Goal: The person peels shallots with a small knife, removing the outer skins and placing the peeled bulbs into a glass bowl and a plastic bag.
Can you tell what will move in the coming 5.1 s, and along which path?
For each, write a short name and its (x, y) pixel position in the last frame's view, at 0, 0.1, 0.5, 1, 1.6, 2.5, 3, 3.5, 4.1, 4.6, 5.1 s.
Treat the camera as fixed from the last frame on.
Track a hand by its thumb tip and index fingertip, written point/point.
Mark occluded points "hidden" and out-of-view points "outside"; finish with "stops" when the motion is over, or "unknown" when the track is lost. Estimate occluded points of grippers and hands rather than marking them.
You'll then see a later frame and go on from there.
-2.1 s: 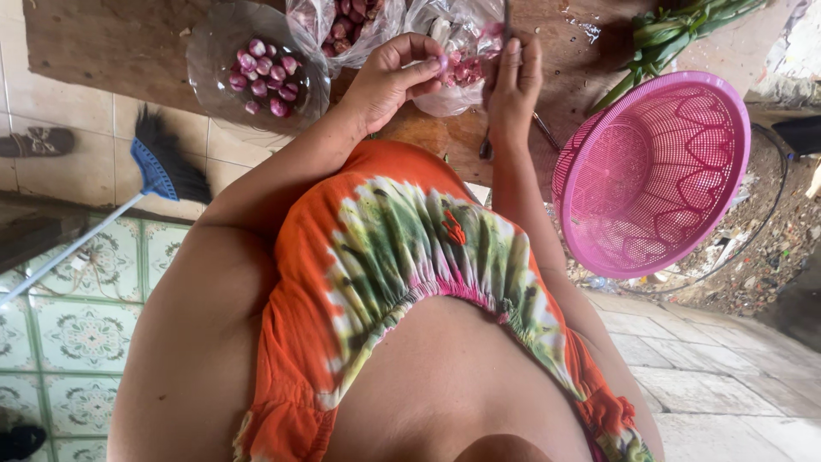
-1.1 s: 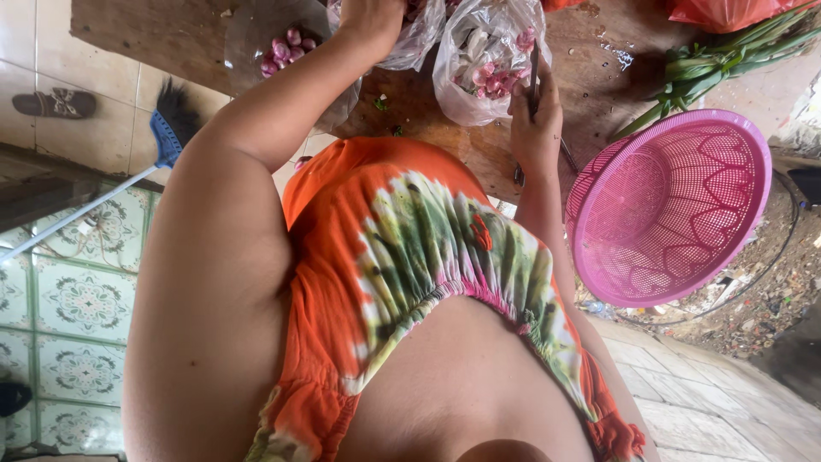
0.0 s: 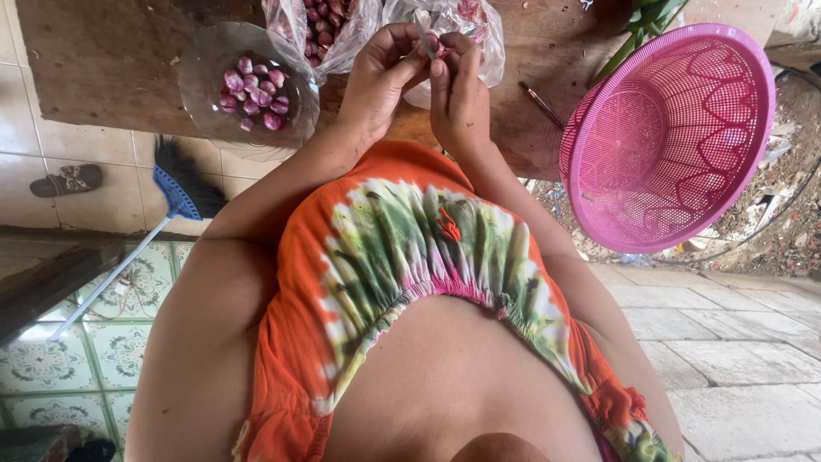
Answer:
small kitchen knife: (443, 64) (443, 66) (448, 64) (453, 67) (448, 69) (476, 64) (477, 61) (483, 64) (445, 70) (448, 73) (456, 67)
right hand: (439, 61)/(450, 39) (440, 63)/(450, 40) (463, 44)/(445, 46) (453, 48)/(445, 29) (461, 49)/(443, 52) (480, 44)/(471, 27) (482, 55)/(472, 33) (485, 55)/(476, 28) (440, 65)/(446, 31) (442, 70)/(445, 42) (469, 47)/(450, 51)

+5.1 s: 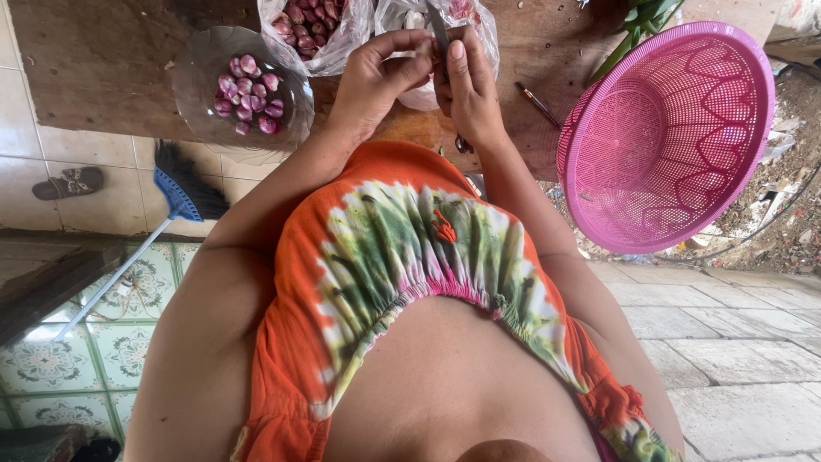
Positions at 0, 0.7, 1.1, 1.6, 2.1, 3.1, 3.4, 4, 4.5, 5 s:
small kitchen knife: (448, 67) (442, 67) (443, 64) (448, 66) (473, 57) (481, 56) (470, 59) (488, 66) (421, 58) (439, 60)
small purple shallot: (432, 53) (411, 47) (411, 30) (433, 56) (423, 48) hidden hidden hidden hidden hidden
small purple shallot: hidden hidden hidden hidden hidden hidden hidden hidden (402, 34) (426, 50)
left hand: (419, 56)/(426, 38) (420, 64)/(399, 39) (413, 49)/(401, 4) (425, 62)/(424, 40) (417, 58)/(422, 32) (324, 87)/(318, 69) unknown
right hand: (460, 46)/(442, 51) (438, 56)/(430, 42) (443, 47)/(438, 19) (441, 54)/(438, 36) (479, 29)/(464, 26) (484, 33)/(468, 30) (476, 36)/(466, 17) (494, 46)/(484, 25) (422, 58)/(426, 26) (438, 52)/(442, 33)

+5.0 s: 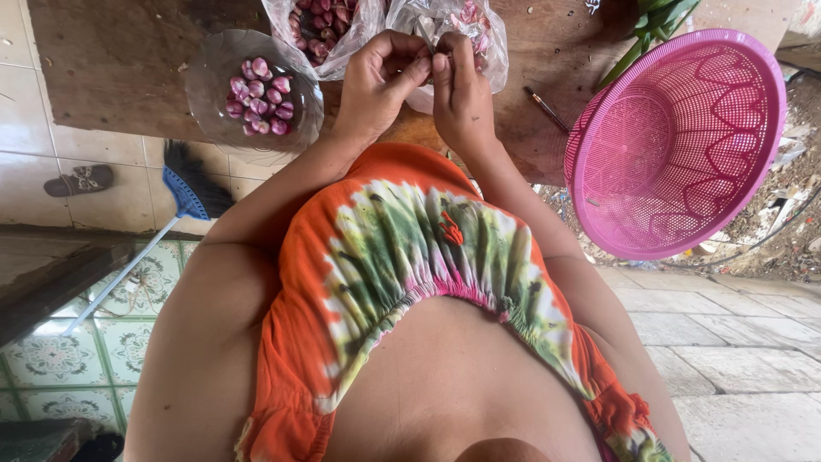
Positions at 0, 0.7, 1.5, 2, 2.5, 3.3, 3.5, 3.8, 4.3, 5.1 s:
small kitchen knife: (441, 67) (462, 62) (451, 66) (475, 52) (470, 60) (427, 68) (427, 68) (438, 67) (456, 67) (450, 60)
small purple shallot: (428, 56) (420, 45) (435, 49) (368, 42) hidden hidden hidden hidden hidden hidden
small purple shallot: hidden hidden hidden hidden hidden (413, 46) (418, 52) (417, 48) (420, 43) (437, 42)
left hand: (426, 61)/(423, 50) (415, 56)/(419, 28) (426, 55)/(434, 30) (367, 55)/(367, 33) unknown
right hand: (441, 59)/(444, 40) (462, 34)/(450, 42) (457, 48)/(445, 57) (478, 42)/(472, 18) (479, 35)/(460, 15) (426, 66)/(430, 35) (427, 64)/(430, 38) (449, 47)/(435, 45) (464, 45)/(451, 29) (459, 37)/(446, 35)

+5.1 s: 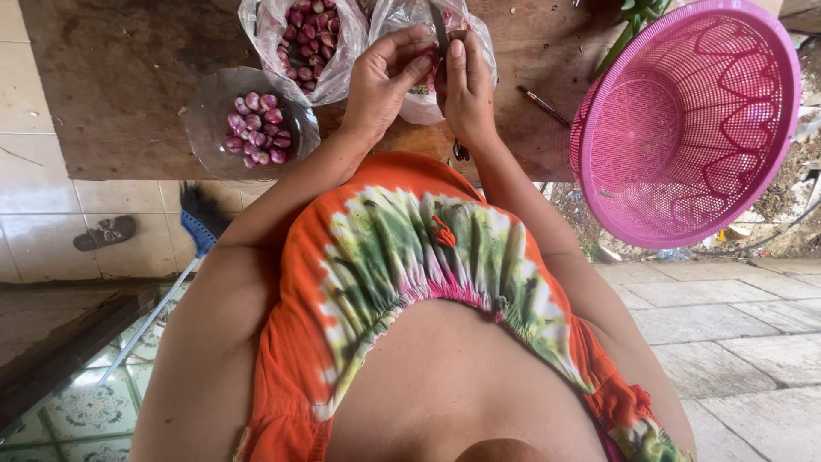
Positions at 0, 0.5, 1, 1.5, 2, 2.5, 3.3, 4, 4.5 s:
small kitchen knife: (448, 69) (463, 65) (452, 63) (447, 70) (479, 61) (451, 69) (483, 62) (430, 77) (444, 73)
small purple shallot: hidden hidden hidden hidden hidden hidden hidden (412, 60) (432, 68)
left hand: (428, 59)/(427, 40) (425, 56)/(421, 31) (426, 58)/(428, 38) (428, 56)/(425, 30) (425, 57)/(425, 22) (416, 56)/(409, 13) (316, 64)/(316, 55) (409, 70)/(402, 53) (428, 80)/(423, 63)
right hand: (454, 46)/(441, 47) (469, 35)/(455, 23) (452, 46)/(445, 53) (449, 58)/(440, 49) (477, 37)/(467, 30) (443, 63)/(436, 48) (467, 54)/(467, 35) (429, 72)/(427, 48) (449, 64)/(439, 61)

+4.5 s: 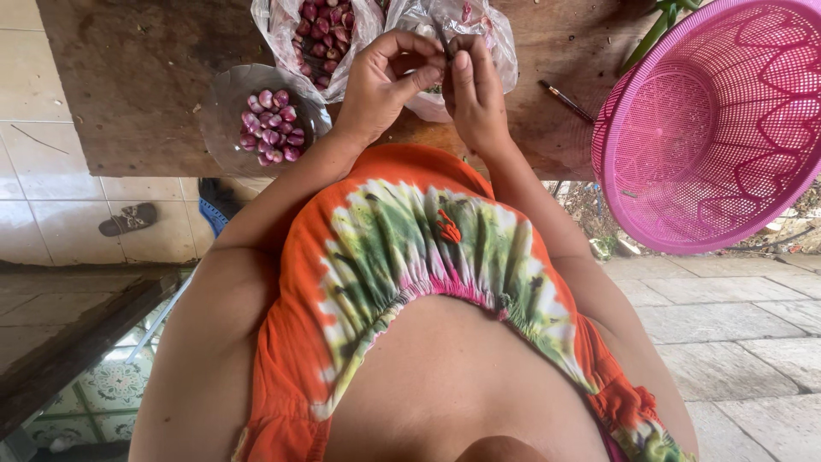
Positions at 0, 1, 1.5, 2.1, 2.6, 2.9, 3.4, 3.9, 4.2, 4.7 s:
small kitchen knife: (453, 67) (448, 68) (448, 71) (457, 63) (463, 65) (458, 66) (515, 52) (488, 60) (436, 70) (446, 68)
small purple shallot: (440, 62) (434, 59) (432, 55) (433, 49) (432, 47) (436, 53) (284, 114) hidden hidden hidden
small purple shallot: hidden hidden hidden hidden hidden hidden hidden hidden (414, 51) (434, 60)
left hand: (436, 74)/(431, 57) (430, 70)/(433, 51) (426, 66)/(435, 39) (422, 48)/(432, 40) (429, 55)/(427, 38) (432, 61)/(429, 46) (292, 115)/(291, 98) (316, 52)/(315, 40) (413, 64)/(410, 43) (434, 67)/(428, 57)
right hand: (458, 57)/(448, 54) (453, 58)/(443, 48) (446, 63)/(445, 47) (465, 44)/(449, 47) (464, 52)/(454, 32) (454, 52)/(448, 40) (529, 31)/(508, 18) (497, 45)/(478, 26) (440, 65)/(432, 42) (450, 53)/(443, 55)

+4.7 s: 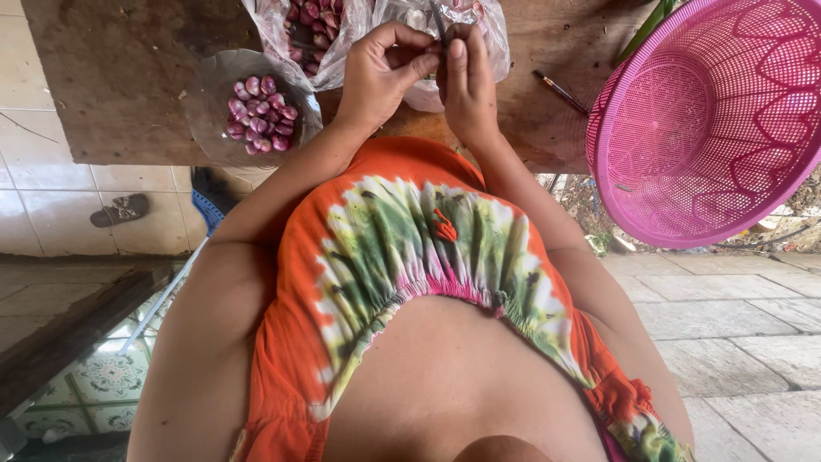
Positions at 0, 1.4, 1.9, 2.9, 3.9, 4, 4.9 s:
small kitchen knife: (449, 56) (503, 56) (490, 51) (427, 64) (472, 51) (474, 54) (455, 65)
small purple shallot: hidden hidden hidden (412, 44) (432, 51) stops
left hand: (436, 56)/(430, 45) (319, 75)/(323, 59) (335, 32)/(325, 13) (404, 44)/(410, 31) (431, 66)/(433, 38) (428, 59)/(432, 31) (429, 51)/(434, 29)
right hand: (453, 41)/(445, 44) (506, 25)/(490, 18) (505, 17)/outside (425, 64)/(430, 33) (476, 25)/(464, 36) (483, 22)/(469, 25) (466, 40)/(450, 53)

